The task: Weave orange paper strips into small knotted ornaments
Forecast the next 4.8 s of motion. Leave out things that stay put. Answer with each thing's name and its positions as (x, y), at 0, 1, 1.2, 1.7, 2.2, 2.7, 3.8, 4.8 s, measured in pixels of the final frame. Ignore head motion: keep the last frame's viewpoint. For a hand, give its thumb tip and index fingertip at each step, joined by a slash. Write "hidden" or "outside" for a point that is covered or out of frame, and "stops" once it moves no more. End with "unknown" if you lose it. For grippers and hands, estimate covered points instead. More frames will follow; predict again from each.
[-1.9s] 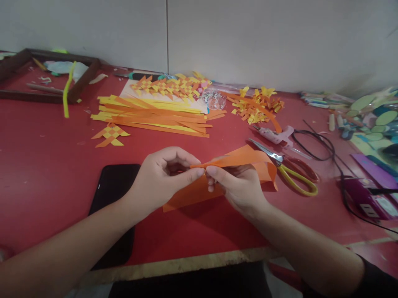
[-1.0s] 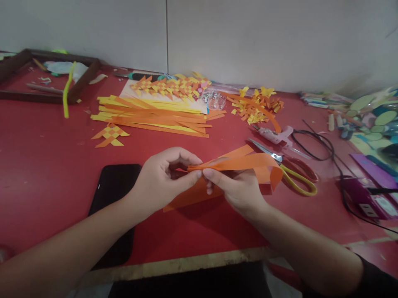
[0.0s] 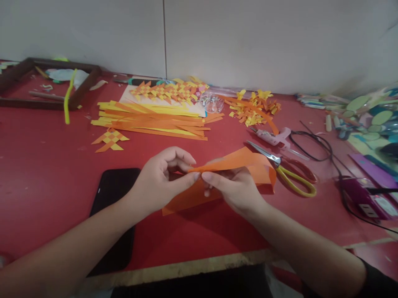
long orange paper strip: (255, 161) (255, 145) (253, 145) (248, 147) (245, 143) (234, 151) (235, 154) (226, 150)
left hand: (201, 174)/(192, 166) (198, 173)/(193, 164) (205, 178)/(202, 177) (202, 176)/(198, 186) (201, 175)/(195, 186) (202, 178)/(196, 189) (203, 179)/(194, 188) (205, 184)/(201, 192)
right hand: (202, 174)/(202, 175) (212, 164)/(219, 169) (207, 169)/(213, 176) (208, 169)/(217, 178) (214, 163)/(223, 172) (205, 174)/(213, 181) (206, 172)/(209, 178) (206, 174)/(216, 179)

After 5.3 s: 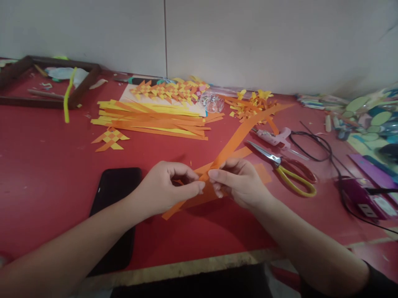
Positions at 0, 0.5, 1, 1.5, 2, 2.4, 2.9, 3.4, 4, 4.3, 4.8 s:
long orange paper strip: (231, 146) (230, 150) (225, 153) (223, 156) (217, 162) (213, 165) (212, 168) (205, 177) (199, 186) (194, 196) (192, 200)
left hand: (204, 184)/(200, 190) (205, 184)/(197, 194) (206, 184)/(200, 193) (205, 185)/(200, 193) (204, 183)/(198, 191) (206, 181)/(203, 190) (205, 183)/(199, 191) (203, 184)/(197, 193) (206, 190)/(200, 198) stops
right hand: (208, 173)/(218, 177) (206, 177)/(212, 180) (205, 175)/(216, 180) (210, 170)/(220, 175) (208, 173)/(216, 177) (207, 174)/(214, 178) (209, 170)/(219, 175) (204, 180)/(213, 184) (206, 178)/(217, 182) (205, 178)/(211, 182) (205, 175)/(215, 182)

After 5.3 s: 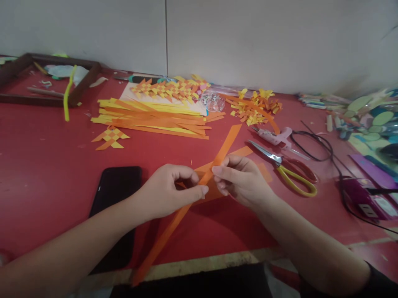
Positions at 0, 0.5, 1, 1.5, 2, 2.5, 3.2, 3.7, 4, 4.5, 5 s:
long orange paper strip: (188, 205) (182, 210) (177, 216) (174, 217) (169, 218) (168, 221) (164, 222) (167, 225) (174, 232) (184, 226) (252, 210)
left hand: (207, 189)/(196, 198) (206, 185)/(201, 196) (206, 186)/(201, 197) (207, 185)/(201, 197) (205, 184)/(196, 196) (203, 184)/(198, 194) (204, 186)/(197, 197) (205, 186)/(197, 196) (204, 190)/(199, 197) (207, 180)/(203, 184) (203, 166)/(200, 169)
right hand: (211, 169)/(220, 174) (209, 171)/(217, 174) (205, 173)/(212, 181) (206, 171)/(214, 179) (209, 172)/(216, 175) (205, 177)/(214, 181) (214, 168)/(226, 171) (213, 168)/(225, 171) (209, 178)/(219, 180) (208, 164)/(211, 168) (220, 152)/(223, 157)

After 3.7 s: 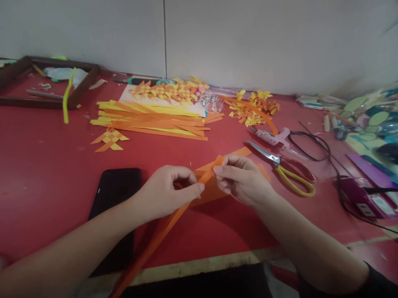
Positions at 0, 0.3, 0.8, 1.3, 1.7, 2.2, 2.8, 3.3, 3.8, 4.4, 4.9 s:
long orange paper strip: (167, 226) (174, 233) (183, 228) (250, 211) (238, 231) (240, 238) (233, 227) (222, 211) (190, 170) (176, 150) (148, 138)
left hand: (205, 187)/(196, 197) (203, 191)/(198, 198) (206, 181)/(203, 185) (202, 167)/(199, 170) (203, 177)/(196, 184) (206, 187)/(200, 190) (194, 162)/(189, 170) (203, 175)/(195, 177) (175, 140)/(171, 152) (197, 160)/(191, 168) (162, 137)/(156, 147)
right hand: (212, 169)/(223, 172) (208, 179)/(218, 181) (207, 165)/(210, 169) (218, 153)/(222, 158) (205, 170)/(207, 175) (202, 178)/(207, 180) (206, 181)/(209, 182) (206, 183)/(210, 184) (208, 184)/(210, 185) (207, 182)/(209, 183) (215, 176)/(220, 176)

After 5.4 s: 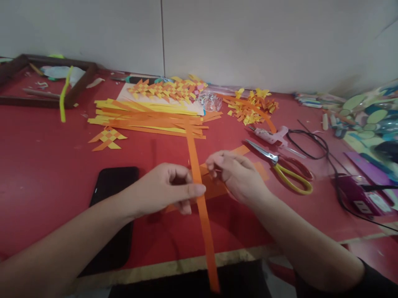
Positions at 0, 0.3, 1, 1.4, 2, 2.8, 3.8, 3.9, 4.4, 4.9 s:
long orange paper strip: (201, 203) (217, 182) (222, 206) (224, 206) (234, 216) (234, 231) (220, 192) (220, 192) (209, 192) (201, 183)
left hand: (207, 188)/(194, 193) (209, 184)/(197, 181) (196, 163)/(188, 166) (191, 159)/(181, 164) (200, 173)/(196, 177) (202, 182)/(201, 186) (174, 143)/(169, 150) (179, 143)/(173, 151) (199, 164)/(193, 170) (206, 181)/(200, 181)
right hand: (214, 160)/(212, 164) (206, 170)/(211, 178) (206, 179)/(212, 185) (207, 177)/(214, 184) (203, 176)/(207, 176) (203, 182)/(207, 182) (208, 177)/(210, 178) (207, 176)/(209, 177) (203, 180)/(206, 180) (202, 179)/(207, 179)

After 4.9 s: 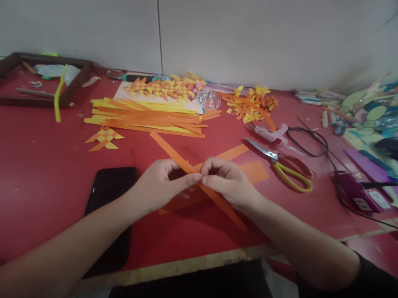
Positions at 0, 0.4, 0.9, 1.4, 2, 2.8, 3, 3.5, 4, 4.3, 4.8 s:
long orange paper strip: (200, 183) (178, 158) (156, 144) (199, 190) (217, 172) (222, 175) (224, 176) (237, 209) (227, 230) (226, 233) (213, 236)
left hand: (205, 181)/(199, 181) (181, 145)/(175, 157) (184, 148)/(178, 158) (202, 173)/(190, 184) (184, 154)/(177, 138) (175, 148)/(171, 131) (174, 148)/(171, 131) (187, 159)/(184, 154) (191, 166)/(194, 162) (196, 164)/(190, 168) (202, 178)/(200, 184)
right hand: (201, 179)/(206, 179) (203, 176)/(208, 178) (205, 176)/(209, 177) (212, 159)/(211, 168) (218, 170)/(224, 175) (224, 172)/(233, 178) (224, 173)/(232, 179) (212, 165)/(206, 191) (199, 182)/(207, 187) (199, 174)/(202, 178) (199, 173)/(203, 178)

